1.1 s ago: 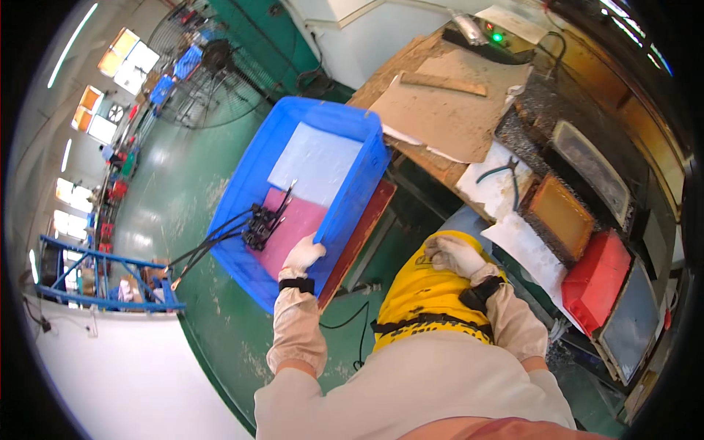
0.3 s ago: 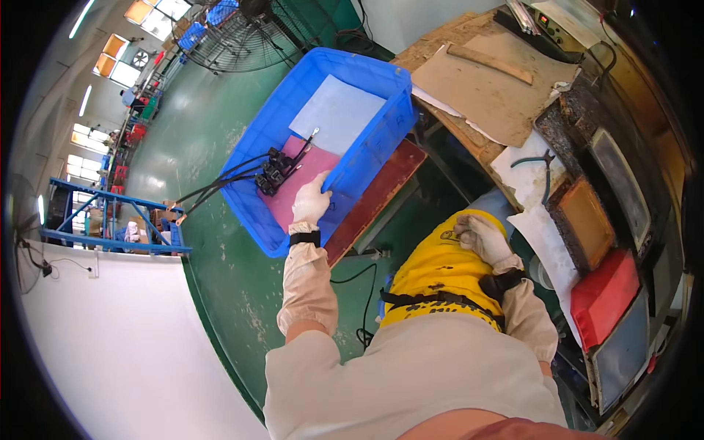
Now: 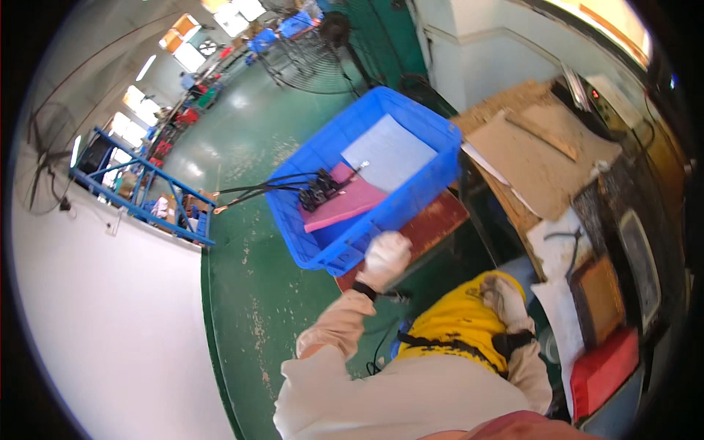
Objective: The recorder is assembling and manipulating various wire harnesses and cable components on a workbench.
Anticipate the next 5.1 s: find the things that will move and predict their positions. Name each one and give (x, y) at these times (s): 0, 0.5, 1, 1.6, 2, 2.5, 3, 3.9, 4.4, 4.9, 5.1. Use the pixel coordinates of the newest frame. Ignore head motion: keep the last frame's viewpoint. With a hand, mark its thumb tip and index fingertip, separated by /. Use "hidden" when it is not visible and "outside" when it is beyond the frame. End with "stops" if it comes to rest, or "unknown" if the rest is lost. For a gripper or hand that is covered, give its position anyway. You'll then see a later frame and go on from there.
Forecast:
black cable assembly with connector block: (320, 186) (320, 186) (320, 186) (320, 186) (320, 186) (320, 186) (320, 186) (320, 186) (331, 200) (336, 188) (342, 163)
left hand: (404, 248)/(403, 241) (400, 273)/(396, 240) (411, 283)/(406, 245) (416, 296)/(414, 259) (453, 273)/(453, 262) (316, 139)/(330, 133) (311, 197)/(314, 194) (321, 184)/(315, 189) (297, 186)/(286, 187) (294, 168)/(302, 177) (287, 145)/(297, 151)
right hand: (498, 278)/(488, 278) (502, 276)/(493, 275) (503, 274)/(494, 274) (504, 270)/(497, 269) (504, 272)/(496, 270) (506, 273)/(496, 271) (506, 275)/(496, 274) (503, 277)/(492, 277) (487, 278)/(475, 277) (484, 275)/(473, 276) (489, 276)/(480, 274)

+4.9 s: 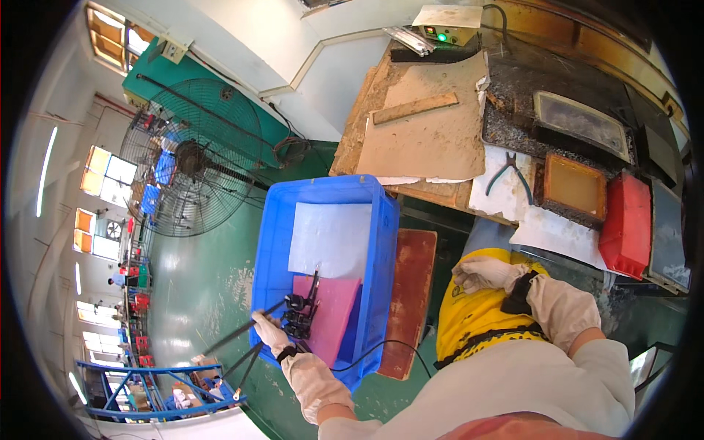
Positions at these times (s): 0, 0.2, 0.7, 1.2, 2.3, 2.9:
black cable assembly with connector block: (295, 304) (279, 294) (423, 283) (553, 293) (508, 289) (508, 285)
left hand: (252, 312)/(264, 312) (230, 309)/(241, 305) (289, 318)/(307, 307) (431, 332)/(440, 339) (478, 268)/(491, 277) (477, 266)/(486, 274)
right hand: (463, 266)/(455, 273) (467, 267)/(459, 269) (516, 260)/(499, 254) (527, 288)/(517, 254) (641, 261)/(641, 248) (652, 182)/(657, 179)

